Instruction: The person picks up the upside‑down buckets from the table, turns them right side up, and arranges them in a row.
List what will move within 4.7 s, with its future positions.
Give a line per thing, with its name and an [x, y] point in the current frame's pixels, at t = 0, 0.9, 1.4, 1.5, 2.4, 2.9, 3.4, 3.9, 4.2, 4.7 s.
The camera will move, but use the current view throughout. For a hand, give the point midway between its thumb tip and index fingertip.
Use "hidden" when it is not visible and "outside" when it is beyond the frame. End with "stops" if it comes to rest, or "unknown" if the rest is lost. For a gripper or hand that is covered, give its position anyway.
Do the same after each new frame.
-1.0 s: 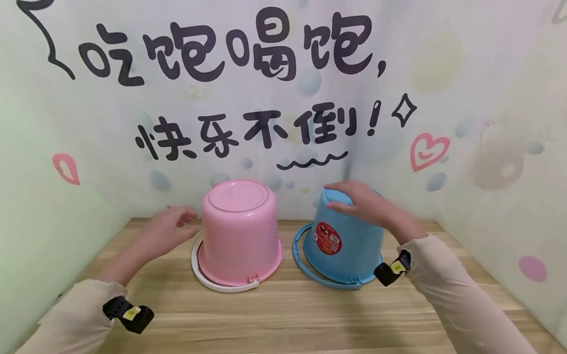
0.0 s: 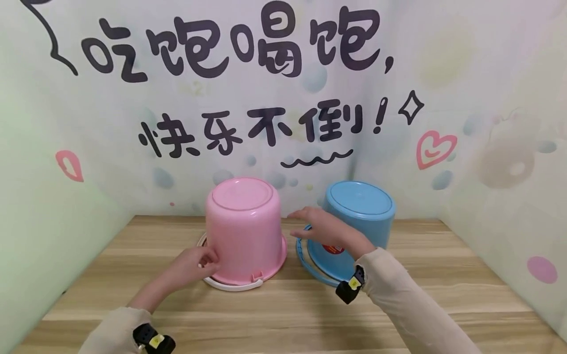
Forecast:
pink bucket with white handle: [245, 232] [244, 233] [244, 233] [244, 233] [245, 224] [248, 217] [248, 209] [246, 205] [245, 201] [247, 210]
left hand: [218, 266] [223, 285] [223, 287] [223, 287] [223, 276] [222, 265] [220, 255] [222, 250] [224, 240] [226, 228]
right hand: [288, 225] [280, 262] [279, 266] [279, 266] [280, 260] [285, 254] [289, 242] [292, 230] [295, 221] [297, 210]

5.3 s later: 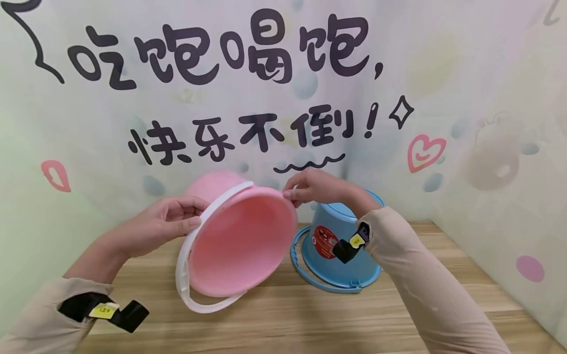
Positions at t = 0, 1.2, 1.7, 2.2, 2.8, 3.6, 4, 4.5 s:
pink bucket with white handle: [237, 232] [227, 208] [225, 200] [230, 217] [233, 229] stops

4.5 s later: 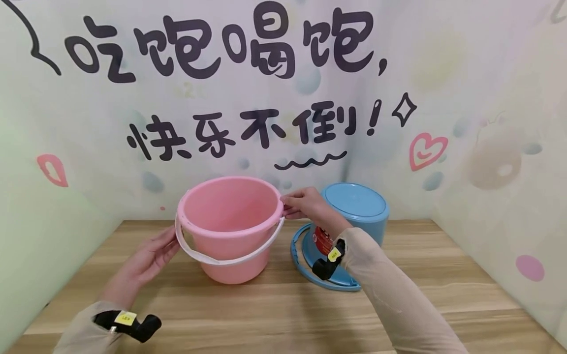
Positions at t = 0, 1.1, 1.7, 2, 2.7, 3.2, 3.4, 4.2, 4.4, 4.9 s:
left hand: [176, 230] [193, 265] [275, 279] [311, 279] [320, 256] [325, 256] [326, 261] [326, 281] [326, 280] [323, 276]
right hand: [279, 200] [300, 212] [342, 227] [367, 235] [389, 245] [386, 244] [386, 246] [378, 256] stops

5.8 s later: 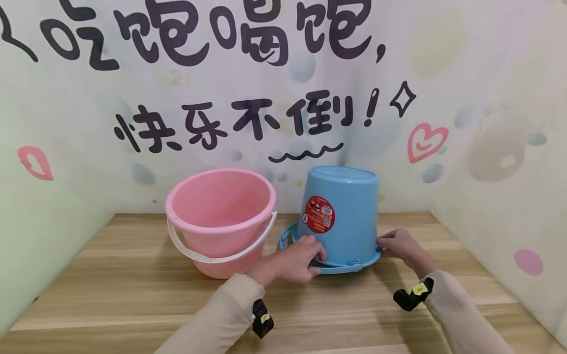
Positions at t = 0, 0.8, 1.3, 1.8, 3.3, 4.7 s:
blue bucket with red sticker: [339, 218] [344, 212] [342, 211] [341, 207] [348, 215] [364, 230]
left hand: [320, 266] [337, 261] [339, 259] [339, 251] [344, 226] [321, 202]
right hand: [376, 242] [384, 241] [388, 240] [391, 234] [406, 198] [400, 186]

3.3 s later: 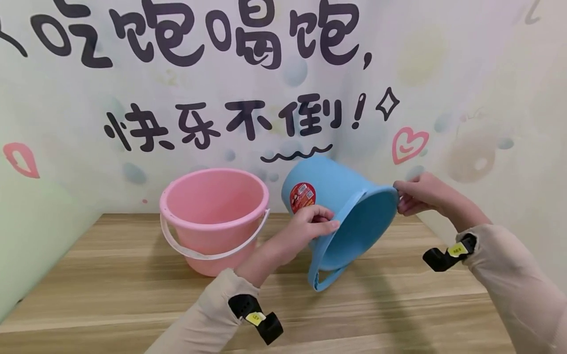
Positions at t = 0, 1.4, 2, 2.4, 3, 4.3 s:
blue bucket with red sticker: [338, 210] [353, 224] [349, 214] [347, 206] [342, 208] [336, 224]
left hand: [334, 221] [313, 199] [302, 192] [297, 187] [296, 187] [291, 198]
right hand: [391, 196] [385, 185] [395, 203] [395, 209] [388, 197] [378, 195]

